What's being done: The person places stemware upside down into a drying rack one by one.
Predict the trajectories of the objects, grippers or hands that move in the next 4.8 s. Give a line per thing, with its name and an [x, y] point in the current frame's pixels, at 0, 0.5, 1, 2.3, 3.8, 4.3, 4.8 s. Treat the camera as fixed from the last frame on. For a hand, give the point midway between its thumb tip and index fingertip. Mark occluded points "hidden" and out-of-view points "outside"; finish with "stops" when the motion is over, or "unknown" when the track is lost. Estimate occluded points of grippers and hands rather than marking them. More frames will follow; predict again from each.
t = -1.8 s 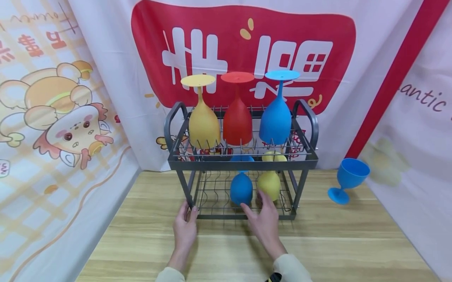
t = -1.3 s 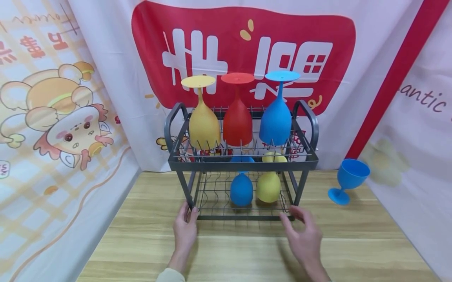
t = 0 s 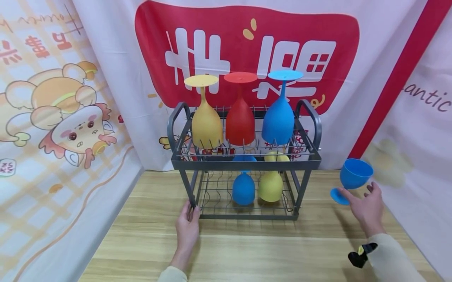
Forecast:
blue plastic goblet: [352, 179] [352, 177] [351, 177] [349, 195] [295, 239] [281, 240] [280, 240]
left hand: [191, 202] [191, 202] [191, 202] [192, 201] [250, 230] [259, 234] [260, 234]
right hand: [355, 183] [350, 178] [351, 176] [349, 188] [280, 239] [265, 244] [263, 243]

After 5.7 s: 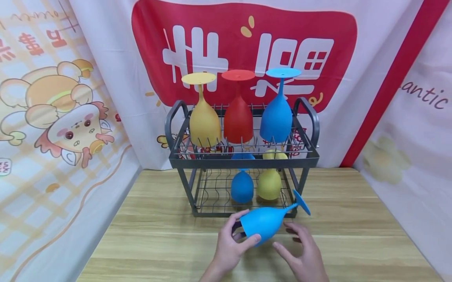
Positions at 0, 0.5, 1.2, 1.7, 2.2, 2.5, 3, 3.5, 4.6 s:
blue plastic goblet: [270, 222] [279, 229] [278, 217] [258, 208] [238, 201] [233, 195] [224, 191] [215, 188] hidden
left hand: [251, 222] [259, 228] [204, 210] [189, 199] stops
right hand: [274, 230] [275, 225] [275, 212] [251, 205] [231, 202] [227, 195] [219, 189] [213, 188] unknown

